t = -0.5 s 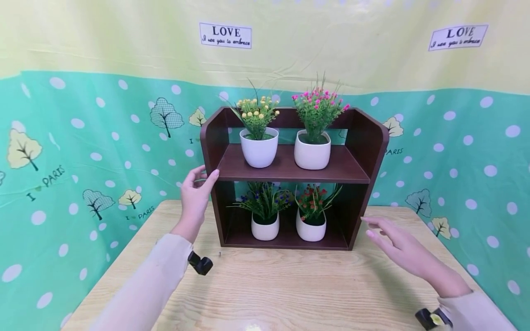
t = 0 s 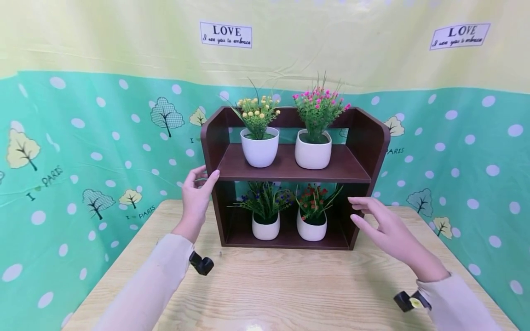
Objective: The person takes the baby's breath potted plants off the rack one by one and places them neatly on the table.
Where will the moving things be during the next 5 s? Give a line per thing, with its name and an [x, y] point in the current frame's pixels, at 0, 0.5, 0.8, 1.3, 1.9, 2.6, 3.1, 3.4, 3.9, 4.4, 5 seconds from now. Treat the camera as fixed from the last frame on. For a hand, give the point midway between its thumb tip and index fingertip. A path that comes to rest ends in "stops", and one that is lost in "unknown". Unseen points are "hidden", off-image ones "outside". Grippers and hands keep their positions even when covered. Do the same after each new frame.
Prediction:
pink flowers in white pot: [315, 135] [315, 135] [315, 135] [315, 135] [315, 135] [315, 135] [315, 137] [314, 137] [316, 140] [323, 144] [342, 152]
right hand: [350, 210] [335, 189] [332, 173] [329, 152] [323, 138] [317, 137] [316, 138] [315, 139] [318, 141] [326, 147] [347, 156]

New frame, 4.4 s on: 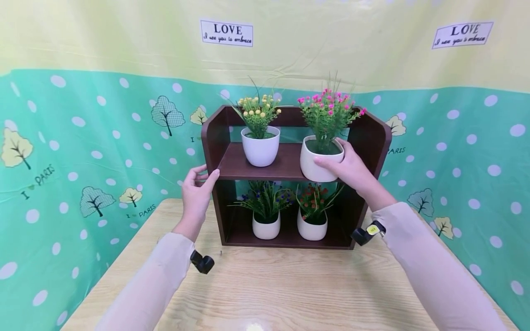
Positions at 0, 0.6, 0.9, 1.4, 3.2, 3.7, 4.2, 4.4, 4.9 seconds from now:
pink flowers in white pot: [324, 143] [343, 151] [356, 163] [376, 183] [411, 249] [417, 253] [420, 257] stops
right hand: [327, 146] [347, 155] [363, 168] [380, 191] [422, 255] [429, 258] [431, 263] [431, 262] [442, 258]

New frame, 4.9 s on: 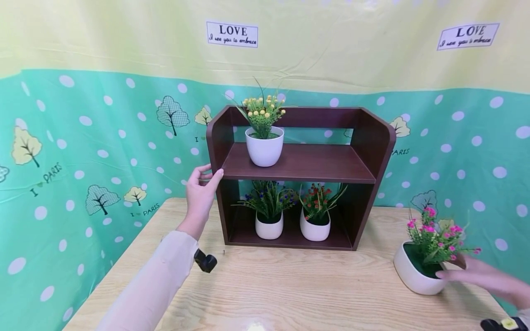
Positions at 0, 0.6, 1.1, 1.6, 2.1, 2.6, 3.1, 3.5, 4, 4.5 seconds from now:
right hand: [446, 260] [457, 237] [454, 215] [441, 194] [419, 188] [386, 181] [342, 172] [318, 162] [292, 150] [278, 139]

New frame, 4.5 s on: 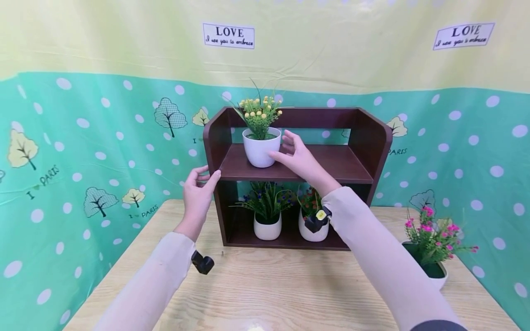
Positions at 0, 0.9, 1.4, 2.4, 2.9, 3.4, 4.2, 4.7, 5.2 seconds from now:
yellow flowers in white pot: [262, 134] [261, 135] [262, 135] [264, 136] [269, 138] [277, 142] [300, 159] [319, 178] [339, 198]
right hand: [275, 139] [265, 137] [262, 138] [264, 139] [271, 142] [279, 149] [302, 167] [322, 186] [339, 206]

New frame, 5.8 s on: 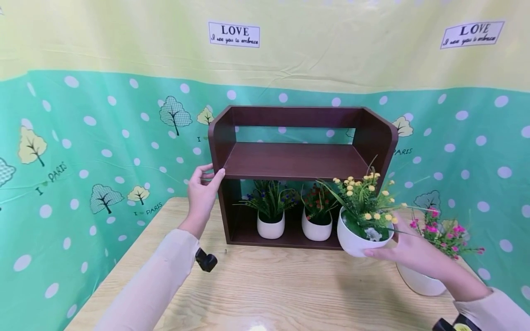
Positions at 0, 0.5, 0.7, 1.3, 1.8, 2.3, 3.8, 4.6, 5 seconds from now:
yellow flowers in white pot: [365, 221] [379, 240] [381, 243] [378, 254] stops
right hand: [371, 226] [380, 245] [378, 253] [384, 262] [386, 265] [388, 264] [397, 202] [384, 169] [378, 170]

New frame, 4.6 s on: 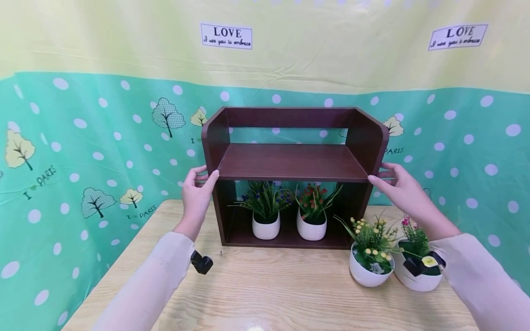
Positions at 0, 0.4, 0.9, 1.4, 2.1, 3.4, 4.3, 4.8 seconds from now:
left hand: [207, 168] [207, 168] [208, 168] [206, 170] [228, 187] [296, 227] [306, 216] [313, 216]

